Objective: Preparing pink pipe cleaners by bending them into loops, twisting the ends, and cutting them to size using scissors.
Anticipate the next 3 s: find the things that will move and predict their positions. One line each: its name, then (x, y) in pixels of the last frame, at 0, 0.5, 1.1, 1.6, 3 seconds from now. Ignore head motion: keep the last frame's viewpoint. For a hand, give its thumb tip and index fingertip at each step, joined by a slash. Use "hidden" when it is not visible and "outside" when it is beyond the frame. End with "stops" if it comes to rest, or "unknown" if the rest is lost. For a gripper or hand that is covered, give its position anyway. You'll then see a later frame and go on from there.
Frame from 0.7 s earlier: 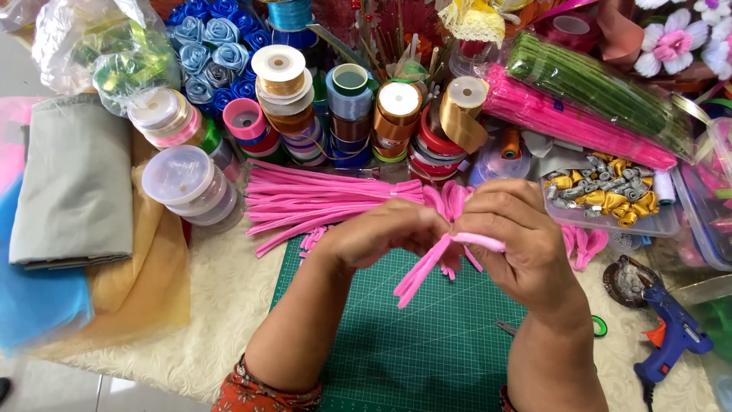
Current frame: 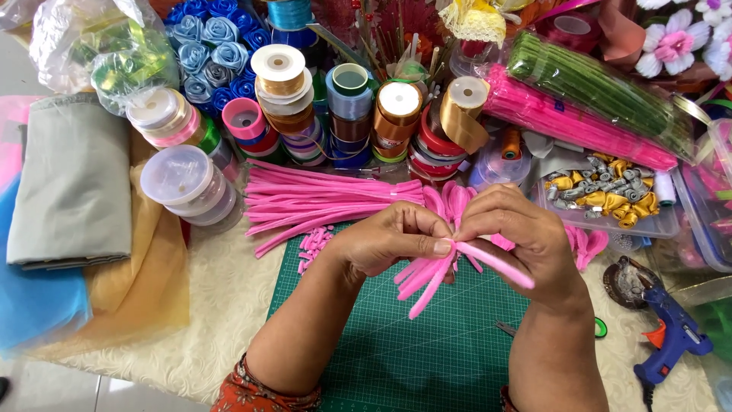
bunch of bent pink pipe cleaners: (451, 256) (445, 203) (443, 216) (441, 227) (420, 207)
left hand: (454, 249)/(455, 256) (443, 214)/(440, 210) (446, 202)/(461, 190) (447, 203)/(456, 173) (415, 180)/(398, 147)
right hand: (460, 243)/(453, 240) (449, 201)/(449, 210) (444, 209)/(447, 210) (447, 210)/(450, 217) (438, 197)/(438, 194)

